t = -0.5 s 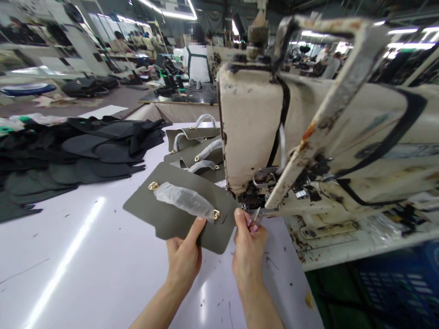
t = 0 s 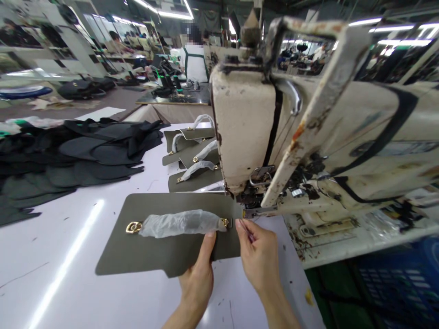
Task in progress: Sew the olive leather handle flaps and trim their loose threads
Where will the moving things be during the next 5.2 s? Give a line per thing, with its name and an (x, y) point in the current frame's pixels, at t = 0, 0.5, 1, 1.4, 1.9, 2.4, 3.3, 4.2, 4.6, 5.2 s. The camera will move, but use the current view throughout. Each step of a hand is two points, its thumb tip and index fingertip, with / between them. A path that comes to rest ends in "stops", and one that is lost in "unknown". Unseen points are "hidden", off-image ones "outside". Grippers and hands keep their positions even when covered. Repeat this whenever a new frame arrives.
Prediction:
olive leather flap with wrapped handle: (175, 232) (182, 244) (209, 232) (209, 235) (194, 241) (194, 241) (210, 232) (195, 233) stops
pink-handled thread snips: (250, 232) (264, 220) (261, 220) (258, 249) (214, 215) (212, 210) (275, 234) (269, 237) (272, 241) (266, 241)
right hand: (238, 223)/(242, 243) (244, 212)/(252, 230) (245, 211)/(251, 227) (233, 234)/(234, 245) (218, 201)/(206, 203) (215, 199)/(209, 202) (257, 229)/(250, 227) (246, 238)/(242, 228) (247, 244)/(242, 234) (248, 233)/(243, 245)

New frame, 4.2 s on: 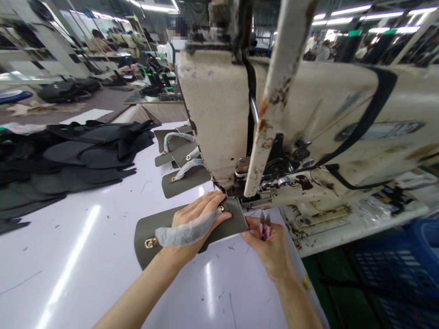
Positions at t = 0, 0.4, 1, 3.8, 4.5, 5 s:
olive leather flap with wrapped handle: (190, 230) (189, 233) (187, 231) (179, 221) (230, 256) (240, 251)
pink-handled thread snips: (265, 228) (267, 233) (261, 233) (245, 213) (253, 224) (255, 213)
left hand: (227, 216)/(224, 198) (226, 216)/(225, 199) (229, 214)/(225, 196) (229, 198)/(229, 199) (227, 201)/(217, 193) (228, 197)/(223, 194)
right hand: (242, 231)/(238, 223) (242, 237)/(238, 228) (243, 227)/(240, 238) (232, 201)/(221, 213) (235, 218)/(238, 237) (238, 207)/(240, 222)

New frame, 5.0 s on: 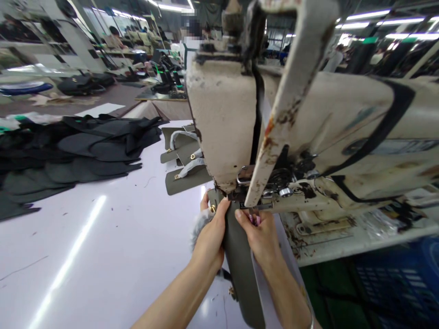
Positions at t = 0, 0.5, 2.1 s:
olive leather flap with wrapped handle: (237, 256) (232, 268) (236, 249)
pink-handled thread snips: (255, 218) (256, 219) (267, 224)
left hand: (229, 200)/(224, 196) (177, 269)/(188, 251) (232, 209)/(231, 213)
right hand: (238, 211)/(239, 226) (238, 211)/(244, 227) (244, 223)/(245, 232)

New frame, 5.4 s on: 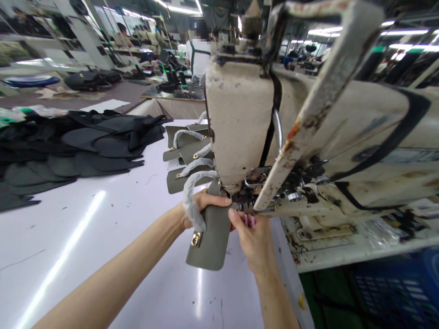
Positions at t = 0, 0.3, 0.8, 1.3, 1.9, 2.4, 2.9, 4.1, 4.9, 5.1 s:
olive leather flap with wrapped handle: (213, 222) (220, 224) (222, 218) (222, 218) (221, 218) (222, 219) (220, 218) (225, 219) (223, 212) (226, 209)
pink-handled thread snips: hidden (253, 219) (255, 216) (255, 216) (255, 215) (255, 216) (254, 231) (274, 214) (267, 215) (266, 215)
left hand: (236, 200)/(235, 204) (234, 203)/(235, 200) (233, 197)/(235, 193) (232, 198)/(235, 193) (232, 198)/(233, 193) (233, 198)/(234, 194) (231, 199)/(232, 197) (236, 206)/(225, 199) (237, 205)/(234, 197) (236, 202)/(234, 193)

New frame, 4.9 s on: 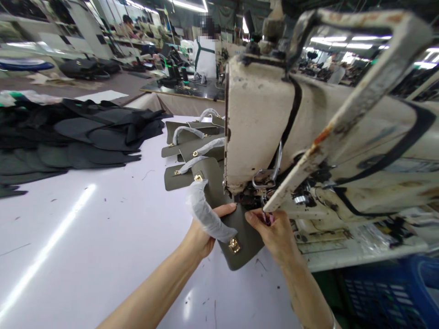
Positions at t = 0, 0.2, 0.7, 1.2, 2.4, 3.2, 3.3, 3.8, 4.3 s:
olive leather flap with wrapped handle: (223, 212) (226, 209) (221, 204) (222, 198) (214, 180) (191, 195) (188, 202) (188, 233) (176, 230)
pink-handled thread snips: (267, 217) (265, 217) (261, 217) (260, 222) (245, 222) (249, 225) (249, 228) (260, 228) (260, 225)
left hand: (238, 206)/(234, 197) (237, 203)/(234, 193) (233, 197)/(235, 191) (229, 189)/(231, 183) (224, 175)/(227, 175) (208, 194)/(205, 186) (207, 201)/(202, 195) (205, 259)/(205, 277) (230, 229)/(230, 201)
right hand: (247, 213)/(246, 221) (244, 213)/(242, 217) (239, 214)/(237, 221) (239, 217)/(247, 236) (230, 209)/(224, 226) (233, 211)/(230, 230) (234, 216)/(232, 234) (241, 219)/(238, 232) (241, 217)/(250, 237)

